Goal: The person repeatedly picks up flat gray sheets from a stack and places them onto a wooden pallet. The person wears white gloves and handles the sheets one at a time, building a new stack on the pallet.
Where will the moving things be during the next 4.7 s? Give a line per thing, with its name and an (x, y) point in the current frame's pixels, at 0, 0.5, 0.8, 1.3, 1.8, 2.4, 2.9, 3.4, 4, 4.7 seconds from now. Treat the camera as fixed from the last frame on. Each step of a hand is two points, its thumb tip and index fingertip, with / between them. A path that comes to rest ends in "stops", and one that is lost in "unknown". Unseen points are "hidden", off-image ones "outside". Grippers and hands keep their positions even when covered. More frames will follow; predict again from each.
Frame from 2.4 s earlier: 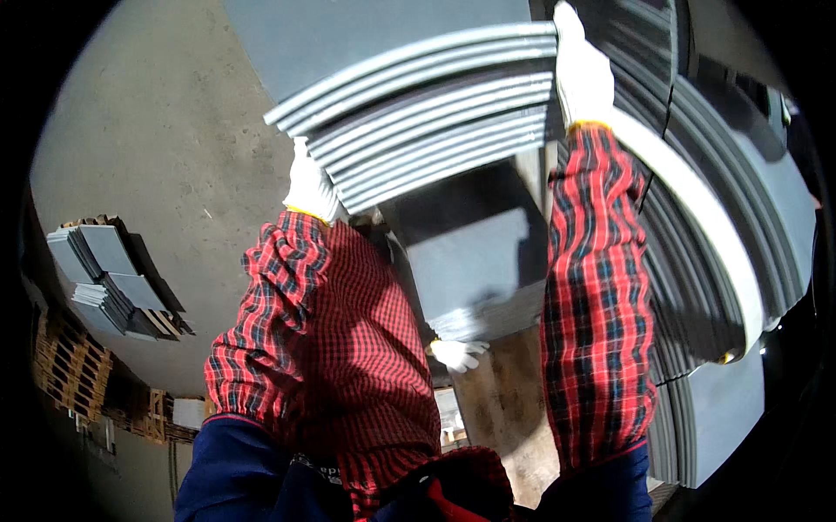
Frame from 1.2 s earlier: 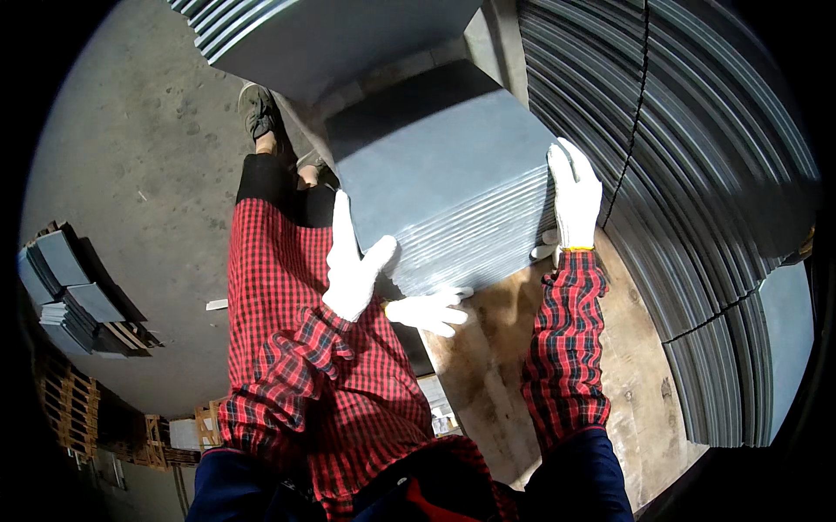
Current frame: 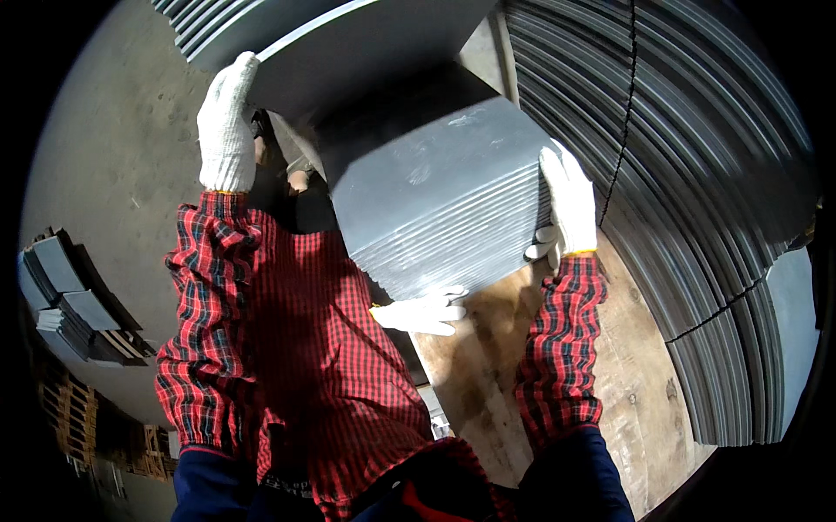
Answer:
gray square stone tile: (428, 150) (428, 150) (428, 150) (428, 150) (428, 150) (415, 160) (417, 173) (401, 176) (385, 197) (388, 194)
gray square stone tile: (372, 55) (366, 51) (358, 55) (351, 57) (370, 57) (356, 53) (375, 49) (375, 38) (369, 42) (361, 45)
left hand: (239, 70)/(251, 61) (230, 66)/(239, 64) (233, 68)/(239, 63) (235, 93)/(245, 78) (222, 84)/(245, 80) (233, 78)/(245, 69) (230, 75)/(253, 76) (242, 56)/(269, 60) (224, 68)/(247, 70) (228, 67)/(249, 67)
right hand: (544, 158)/(551, 145) (516, 142)/(535, 123) (449, 115)/(489, 101) (337, 294)/(345, 283) (508, 179)/(535, 146) (498, 169)/(526, 146) (475, 215)/(507, 191) (479, 234)/(504, 220) (436, 278)/(475, 250) (445, 262)/(435, 243)

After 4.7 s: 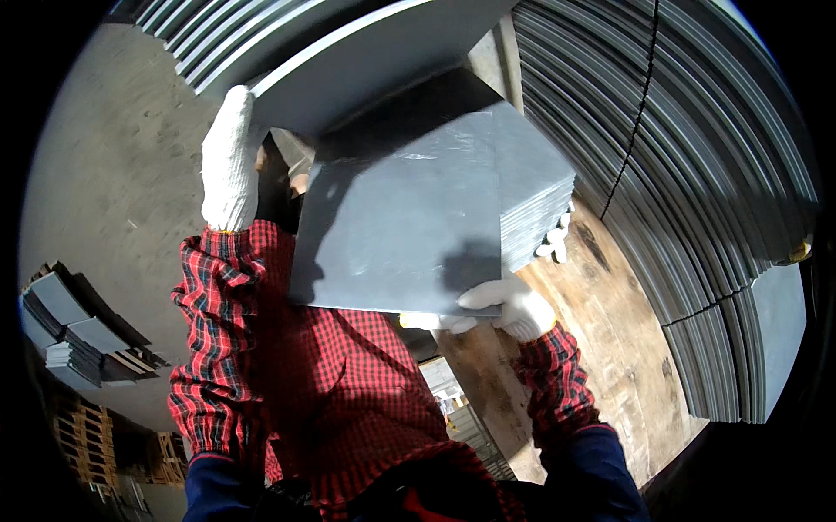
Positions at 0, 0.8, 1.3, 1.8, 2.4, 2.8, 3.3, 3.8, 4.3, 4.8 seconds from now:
gray square stone tile: (405, 213) (402, 224) (406, 235) (407, 222) (398, 239) (414, 258) (415, 257) (409, 233) (417, 236) (406, 227)
gray square stone tile: (376, 68) (362, 69) (429, 103) (434, 58) (363, 62) stops
left hand: (230, 100)/(252, 93) (263, 125)/(236, 108) (425, 124)/(416, 104) (439, 69)/(426, 51) (298, 221)/(291, 213) (295, 256)/(296, 244) (316, 240)/(310, 235) (320, 228)/(305, 217) (325, 222)/(311, 216) (321, 219)/(307, 213)
right hand: (472, 294)/(459, 271) (468, 290)/(453, 279) (467, 295)/(456, 294) (460, 322)/(461, 299) (457, 315)/(435, 304) (441, 409)/(432, 381) (425, 410)/(424, 399) (431, 366)/(423, 357) (473, 335)/(494, 313) (514, 249)/(537, 211)

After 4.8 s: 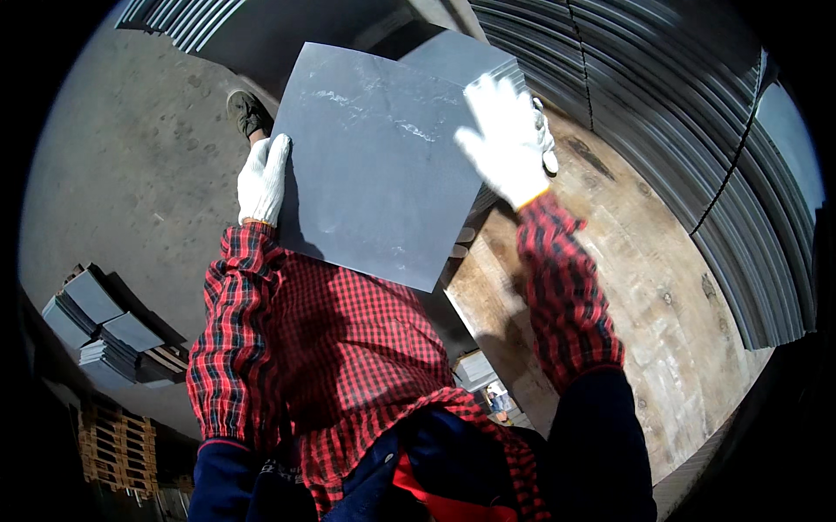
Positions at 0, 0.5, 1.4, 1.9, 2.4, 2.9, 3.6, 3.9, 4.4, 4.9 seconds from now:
gray square stone tile: (381, 162) (380, 168) (374, 160) (225, 334) hidden hidden hidden hidden hidden hidden
left hand: (281, 140)/(278, 146) (280, 140)/(276, 143) (273, 149)/(269, 152) (113, 344)/(128, 325) (62, 417)/(59, 392) unknown
right hand: (460, 135)/(470, 92) (427, 160)/(435, 126) (465, 143)/(494, 123) (484, 340)/(481, 217) unknown

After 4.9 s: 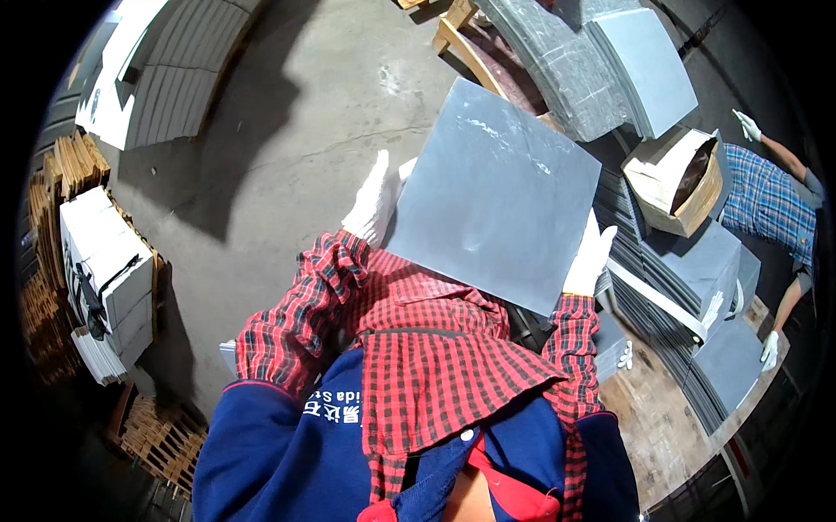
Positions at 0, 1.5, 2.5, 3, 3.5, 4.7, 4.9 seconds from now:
gray square stone tile: (494, 196) (545, 144) (557, 135) (560, 136) (568, 138) (567, 144) (571, 144)
left hand: (392, 148)/(430, 160) (466, 133)/(479, 130) (486, 133)/(493, 139) (486, 135)/(493, 141) (483, 134)/(492, 137) (482, 132)/(489, 137) (487, 140)/(482, 145)
right hand: (615, 226)/(582, 203) (614, 179)/(605, 170) (540, 72)/(549, 51) (609, 144)/(627, 137) (500, 119)/(505, 96) (607, 214)/(597, 204) (616, 214)/(603, 204)

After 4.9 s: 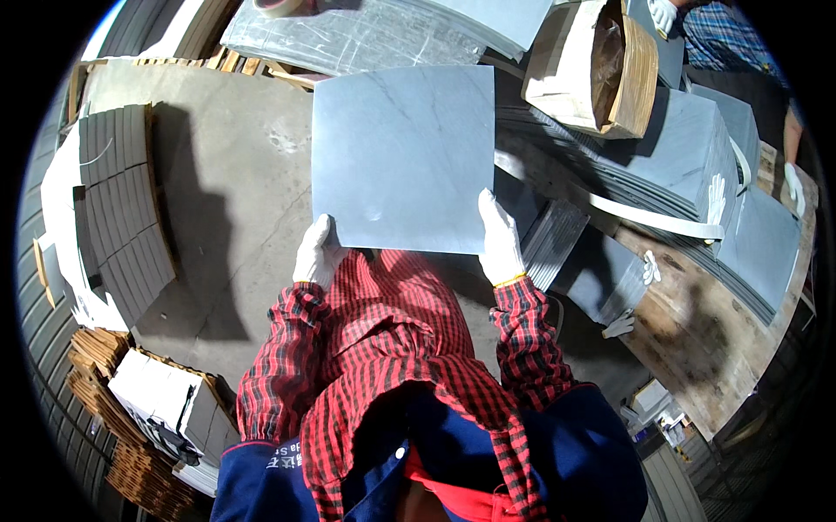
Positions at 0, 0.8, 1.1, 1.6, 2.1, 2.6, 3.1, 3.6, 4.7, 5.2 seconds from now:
gray square stone tile: (402, 158) (381, 167) (385, 167) (383, 160) (367, 152) (374, 153) (372, 148) (376, 119) (345, 69) (336, 68)
left hand: (325, 217)/(335, 213) (389, 250)/(393, 205) (260, 198)/(255, 190) (274, 220)/(284, 216) (290, 185)/(303, 191) (292, 175)/(303, 188) (287, 168)/(298, 176) (287, 154)/(298, 152) (269, 161)/(288, 135) (265, 157)/(283, 135)
right hand: (488, 205)/(478, 194) (470, 202)/(451, 205) (469, 201)/(454, 208) (469, 192)/(450, 204) (461, 192)/(443, 198) (471, 123)/(473, 136) (495, 117)/(479, 138) (522, 137)/(489, 135) (485, 54)/(472, 60) (481, 103)/(484, 46)

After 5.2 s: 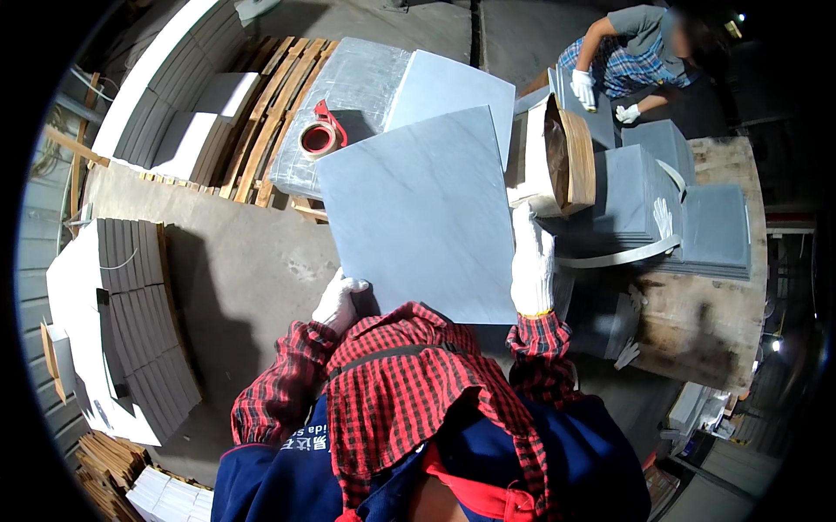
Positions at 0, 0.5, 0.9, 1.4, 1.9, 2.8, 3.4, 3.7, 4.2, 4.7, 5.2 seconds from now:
gray square stone tile: (421, 219) (321, 242) (262, 317) (189, 370) (188, 363) (98, 275) (84, 247) (84, 240) (85, 236) (81, 219) (89, 220)
left hand: (358, 283)/(364, 266) (272, 310)/(281, 301) (263, 398)/(272, 384) (214, 428)/(219, 415) (202, 426)/(209, 412) (97, 345)/(106, 327) (69, 299)/(77, 282) (67, 287)/(75, 276) (75, 280)/(85, 278) (72, 251)/(80, 252) (77, 249)/(87, 243)
right hand: (518, 237)/(517, 205) (415, 218)/(406, 182) (301, 231)/(288, 227) (164, 298)/(175, 319) (174, 286)/(185, 305) (105, 210)/(110, 221) (103, 179)/(110, 190) (105, 185)/(116, 184) (94, 184)/(107, 174) (86, 179)/(98, 159) (93, 173)/(109, 172)

